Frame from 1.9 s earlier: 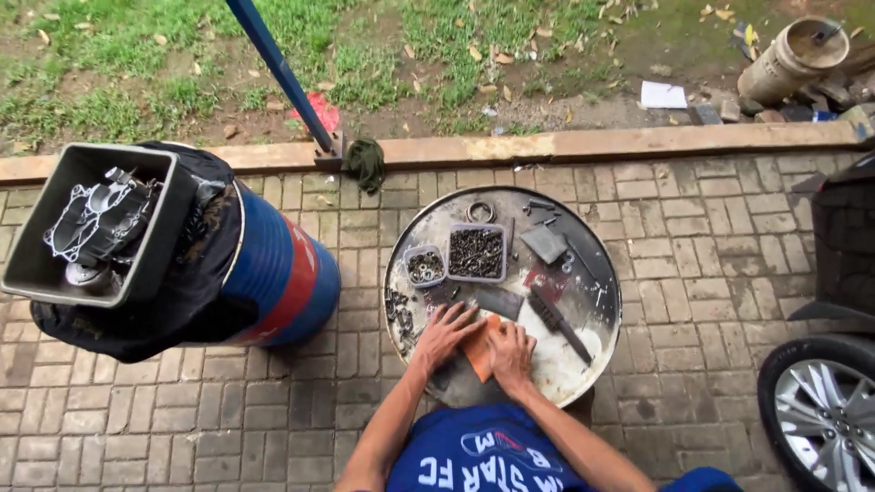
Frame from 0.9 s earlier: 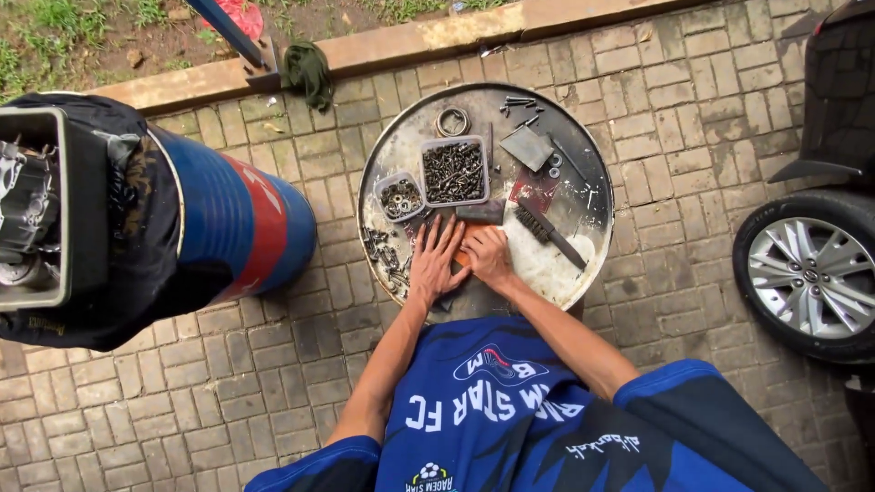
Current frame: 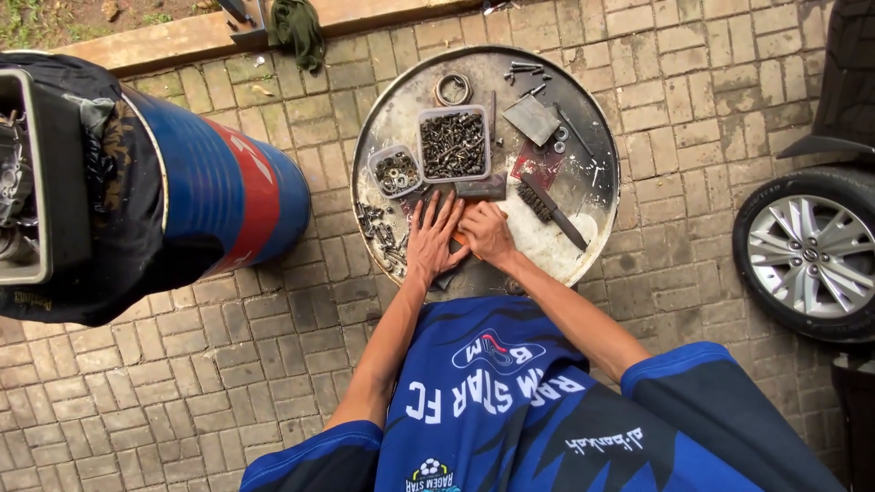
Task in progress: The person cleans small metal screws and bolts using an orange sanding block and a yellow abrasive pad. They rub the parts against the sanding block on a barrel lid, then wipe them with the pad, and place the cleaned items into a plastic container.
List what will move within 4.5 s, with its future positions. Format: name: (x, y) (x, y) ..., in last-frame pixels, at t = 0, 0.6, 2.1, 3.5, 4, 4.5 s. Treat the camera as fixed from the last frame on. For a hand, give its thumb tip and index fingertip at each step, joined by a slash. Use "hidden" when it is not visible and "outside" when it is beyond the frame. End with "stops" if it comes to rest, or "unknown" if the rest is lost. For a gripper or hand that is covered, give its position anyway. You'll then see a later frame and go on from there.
right hand: (459, 226)/(463, 231) (466, 232)/(463, 224) (474, 230)/(467, 221) (479, 225)/(478, 219) (478, 241)/(462, 229) (483, 225)/(469, 212)

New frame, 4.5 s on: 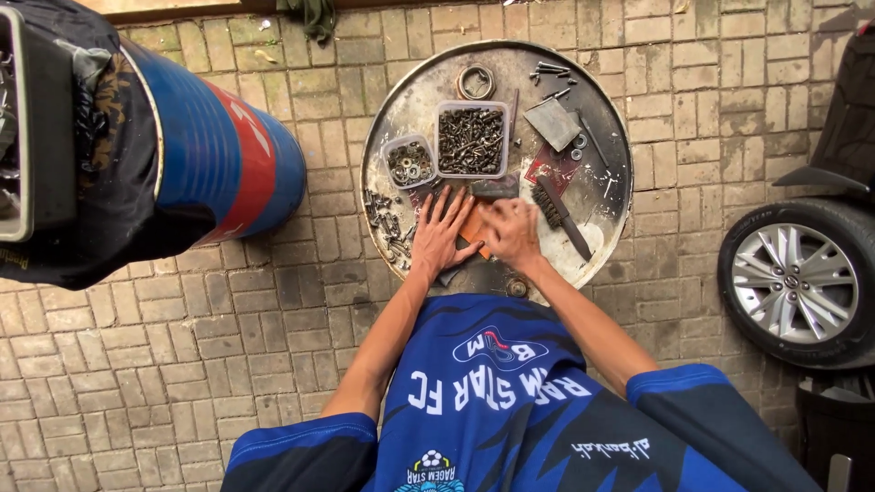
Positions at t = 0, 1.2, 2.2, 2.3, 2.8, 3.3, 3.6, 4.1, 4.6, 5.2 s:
right hand: (490, 226)/(477, 211) (479, 242)/(468, 240) (490, 222)/(483, 220) (471, 242)/(463, 233) (486, 226)/(485, 223) (488, 214)/(483, 213) (486, 220)/(481, 216) (490, 217)/(484, 215) (477, 219)/(474, 212) (470, 225)/(474, 220)

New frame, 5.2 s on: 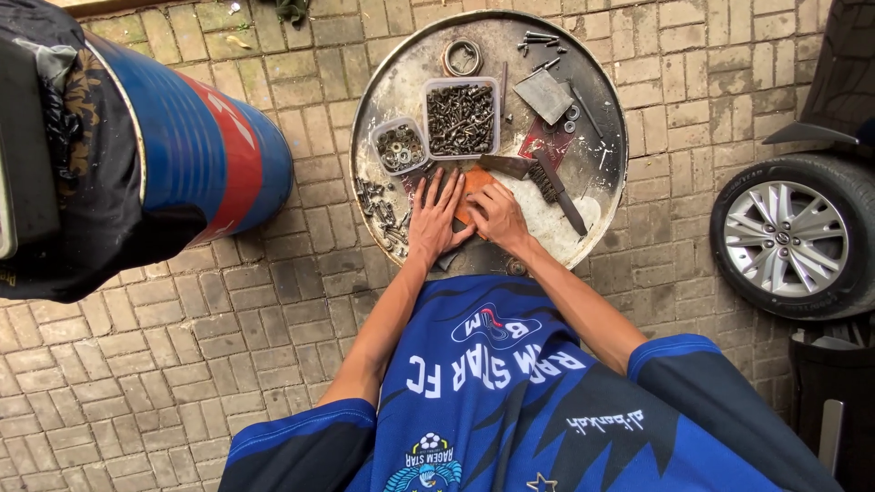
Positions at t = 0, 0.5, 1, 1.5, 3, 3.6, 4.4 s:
orange sandpaper piece: (472, 195) (471, 198) (473, 195) (479, 194) (463, 198) (487, 206) (487, 206)
gray abrasive pad with yellow back: (506, 165) (506, 165) (506, 165) (506, 165) (506, 165) (506, 165) (484, 170)
left hand: (476, 225)/(465, 175) (480, 223)/(464, 174) (476, 226)/(464, 175) (479, 224)/(465, 174) (418, 175)/(422, 150) (369, 145)/(350, 114) (365, 154)/(364, 157)
right hand: (466, 207)/(470, 201) (487, 204)/(470, 191) (481, 214)/(466, 201) (477, 214)/(464, 197) (463, 198)/(458, 192) (563, 130)/(561, 124) (489, 179)/(489, 172)

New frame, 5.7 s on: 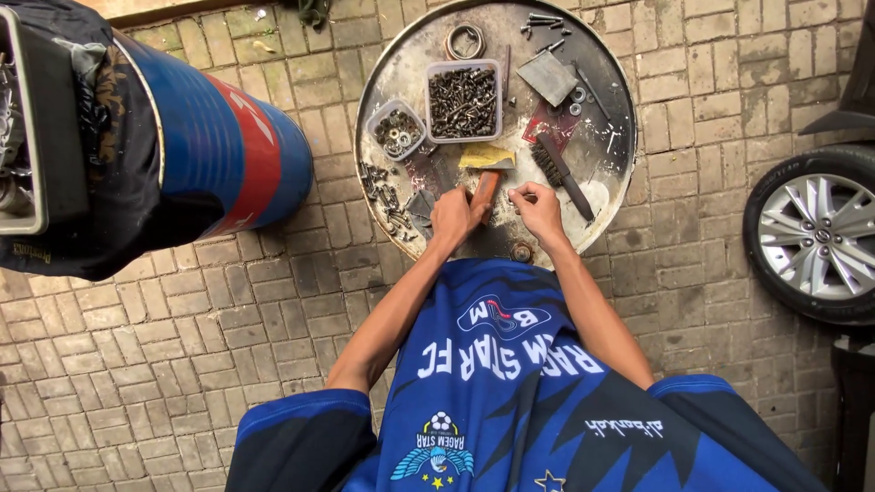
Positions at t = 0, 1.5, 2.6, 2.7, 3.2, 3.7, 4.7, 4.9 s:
small metal washer: (511, 194) hidden hidden hidden hidden (480, 189) hidden hidden
left hand: (484, 209)/(468, 204) (475, 206)/(458, 193) (471, 211)/(474, 178) stops
right hand: (511, 191)/(512, 196) (490, 204)/(494, 209) (471, 200)/(474, 196) (472, 199)/(474, 197) (469, 203)/(472, 201) (477, 196)/(480, 183) (470, 200)/(474, 196) (464, 204)/(468, 202)

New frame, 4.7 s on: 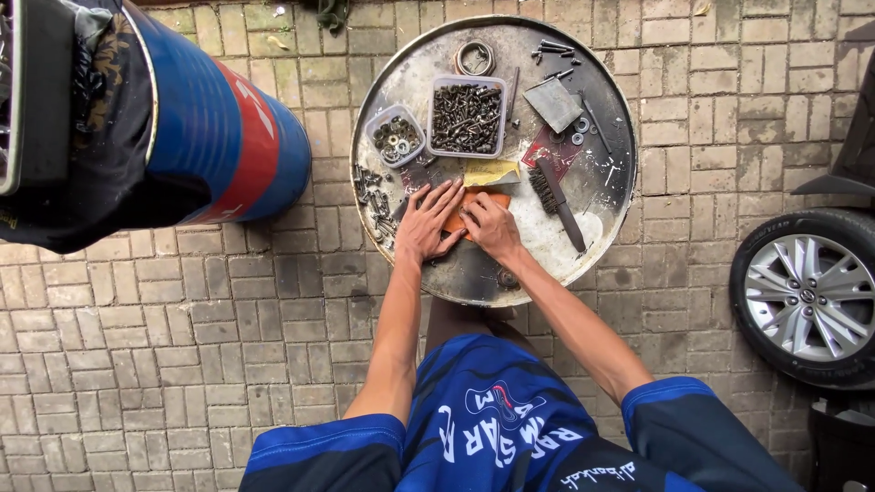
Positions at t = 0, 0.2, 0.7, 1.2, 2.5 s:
right hand: (461, 215)/(465, 212) (455, 218)/(459, 217) (467, 199)/(471, 202) (461, 220)/(457, 217) (452, 234)/(459, 205)

